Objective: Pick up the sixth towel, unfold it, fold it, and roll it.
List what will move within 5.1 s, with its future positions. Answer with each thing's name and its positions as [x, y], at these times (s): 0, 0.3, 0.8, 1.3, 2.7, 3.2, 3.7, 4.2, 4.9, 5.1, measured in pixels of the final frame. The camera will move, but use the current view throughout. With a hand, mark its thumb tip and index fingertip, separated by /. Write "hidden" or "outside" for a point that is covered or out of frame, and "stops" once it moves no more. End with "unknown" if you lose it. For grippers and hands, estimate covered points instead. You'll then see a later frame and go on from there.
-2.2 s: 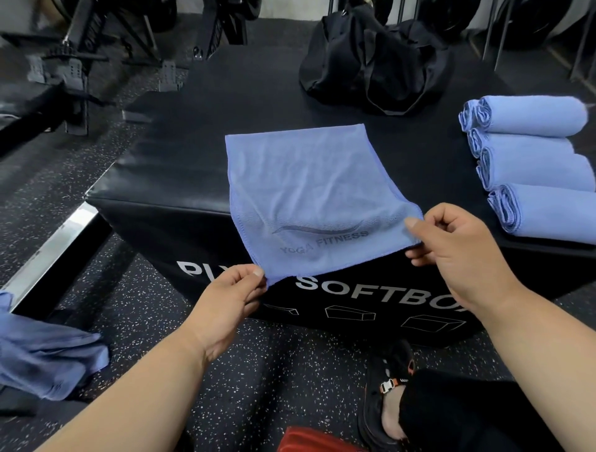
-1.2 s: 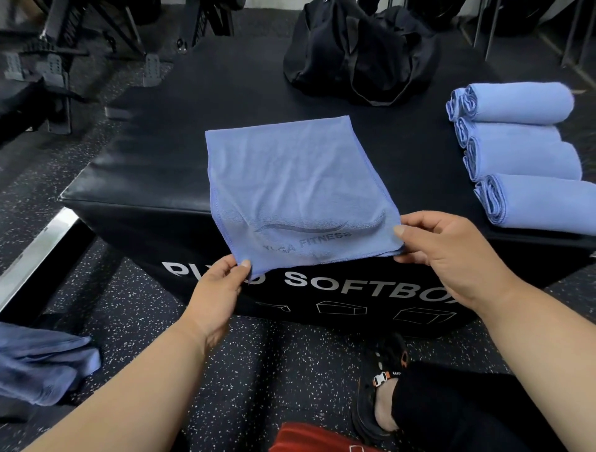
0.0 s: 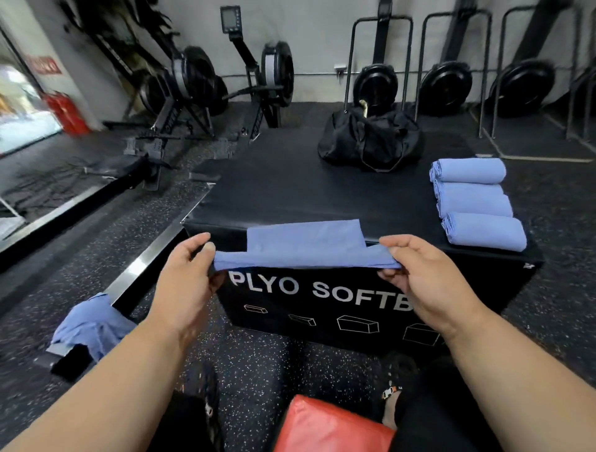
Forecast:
light blue towel: [304, 246] [280, 349] [253, 395] [269, 437] [239, 396] [196, 300] [206, 269] [181, 281] [138, 298] [135, 293]
left hand: [210, 242]/[211, 233] [175, 254]/[179, 250] [219, 283]/[206, 265] [253, 323]/[231, 282] [221, 310]/[215, 272] [191, 171]/[206, 124] [179, 117]/[208, 48] [119, 112]/[150, 33] [25, 142]/[88, 68] [25, 136]/[85, 57]
right hand: [389, 252]/[376, 245] [387, 273]/[372, 264] [302, 301]/[299, 289] [266, 308]/[268, 299] [245, 343]/[231, 314] [256, 332]/[250, 303] [238, 343]/[250, 330] [246, 358]/[248, 333] [228, 373]/[223, 338] [226, 383]/[225, 336]

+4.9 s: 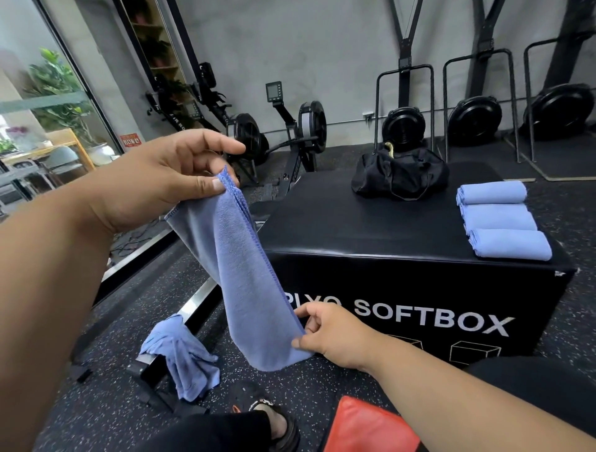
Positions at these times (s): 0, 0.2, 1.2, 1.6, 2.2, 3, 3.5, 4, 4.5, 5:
light blue towel: [247, 275] [245, 272] [325, 266] [357, 274] [372, 232] [369, 234] [366, 238] [352, 245] [345, 244] [346, 243]
left hand: [220, 188]/[242, 154] [221, 185]/[243, 150] [231, 250]/[236, 227] [276, 264]/[279, 246] [313, 222]/[316, 211] [363, 257]/[354, 232] [317, 256]/[332, 243] [316, 251]/[329, 241] [367, 255]/[365, 239] [374, 260]/[383, 253]
right hand: [294, 343]/[289, 319] [293, 350]/[290, 319] [407, 239]/[396, 236] [426, 248]/[426, 247] [426, 210]/[426, 195] [383, 251]/[382, 229] [398, 251]/[395, 239] [410, 235]/[397, 235] [398, 236]/[401, 238] [407, 232]/[408, 236]

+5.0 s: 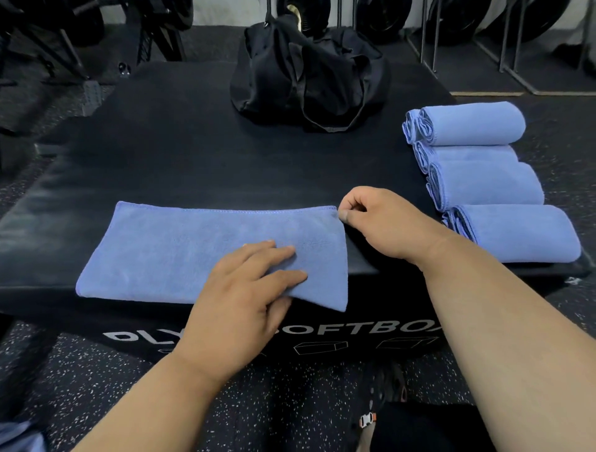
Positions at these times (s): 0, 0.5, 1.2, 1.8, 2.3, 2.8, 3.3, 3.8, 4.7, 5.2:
light blue towel: [219, 252] [228, 253] [231, 252] [245, 220] [241, 225] [249, 224] [260, 226] [271, 207] [263, 211] [256, 218]
left hand: [282, 293]/[299, 271] [307, 310]/[312, 254] [145, 234]/[141, 223] [147, 247]/[125, 215] [190, 256]/[169, 224] [193, 285]/[201, 269] [190, 302]/[210, 250] [215, 279]/[228, 264] [206, 268]/[212, 238] [173, 247]/[181, 230]
right hand: [341, 211]/[342, 220] [347, 197]/[340, 195] [326, 228]/[350, 232] [339, 172]/[331, 151] [228, 255]/[242, 205] [297, 207]/[321, 181] [322, 182]/[329, 165] [338, 138]/[317, 134] [255, 216]/[262, 160] [250, 235]/[270, 179]

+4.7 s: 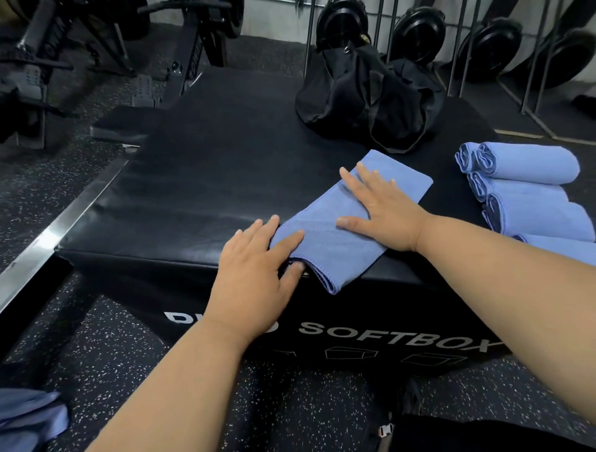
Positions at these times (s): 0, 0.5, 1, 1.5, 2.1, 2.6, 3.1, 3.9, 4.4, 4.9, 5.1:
light blue towel: [346, 216] [341, 222] [348, 219] [348, 218] [352, 214] [354, 214] [356, 217] [384, 230] stops
left hand: [297, 261]/[296, 235] [274, 238]/[270, 224] [271, 230]/[270, 246] [278, 238]/[274, 207] [282, 229]/[302, 225] [279, 235]/[299, 221] [315, 281]/[310, 237] [345, 253]/[340, 259] [346, 236]/[328, 250] [380, 282]/[374, 253] [363, 288]/[362, 240]
right hand: [337, 220]/[342, 171] [332, 237]/[348, 188] [332, 257]/[342, 208] [360, 194]/[367, 178] [332, 213]/[346, 181] [322, 302]/[319, 243] [350, 291]/[331, 256] [411, 261]/[408, 270] [408, 250]/[420, 222] [408, 251]/[409, 234] [407, 253]/[409, 239]

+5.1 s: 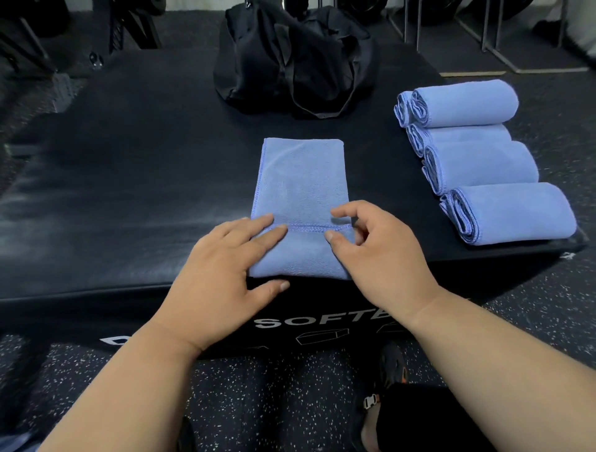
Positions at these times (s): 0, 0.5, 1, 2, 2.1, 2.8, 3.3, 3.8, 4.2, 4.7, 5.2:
light blue towel: [302, 209] [300, 209] [289, 228] [292, 218] [293, 217] [301, 238] [297, 239] [296, 238] [292, 243] [321, 248] [354, 217]
left hand: [286, 282]/[282, 227] [268, 268]/[277, 240] [260, 278]/[235, 236] [272, 275]/[272, 225] [272, 271]/[269, 217] [260, 222]/[256, 202] [251, 221]/[258, 224] [246, 221]/[257, 205] [241, 229]/[246, 206] [265, 237]/[272, 211] [344, 220]/[346, 199]
right hand: [331, 233]/[332, 217] [330, 252]/[322, 229] [336, 258]/[331, 232] [314, 262]/[310, 222] [318, 267]/[314, 218] [335, 216]/[336, 195] [331, 209]/[329, 194] [337, 205]/[331, 191] [327, 212]/[336, 223] [358, 209]/[361, 205] [371, 223]/[353, 200]

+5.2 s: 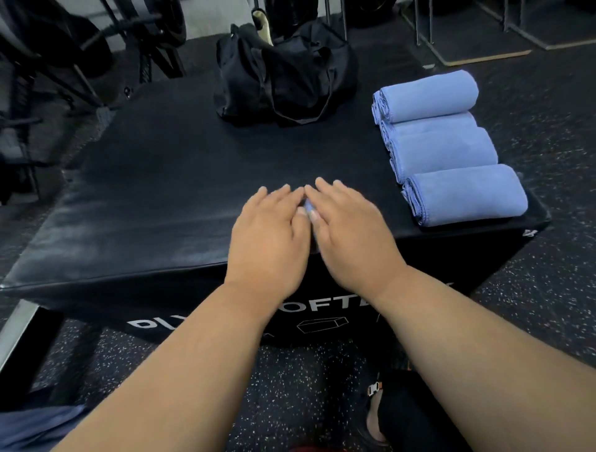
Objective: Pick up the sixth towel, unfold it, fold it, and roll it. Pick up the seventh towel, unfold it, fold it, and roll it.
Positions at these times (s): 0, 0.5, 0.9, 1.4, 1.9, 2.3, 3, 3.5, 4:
light blue towel: [307, 207] [316, 228] [340, 228] [353, 227] [410, 186] [577, 40] [554, 59] [513, 108] [489, 112]
left hand: [293, 209]/[301, 192] [243, 226]/[251, 249] [285, 217]/[272, 234] [269, 224]/[272, 225] [295, 177]/[293, 174] [389, 61]/[387, 65] [419, 82]/[425, 84] [415, 107]/[405, 118] [290, 188]/[293, 187]
right hand: [317, 211]/[311, 193] [328, 210]/[335, 186] [336, 211]/[339, 185] [334, 214]/[331, 188] [362, 206]/[361, 173] [492, 165]/[484, 145] [514, 156]/[490, 150] [491, 161]/[467, 158] [354, 196]/[352, 210]

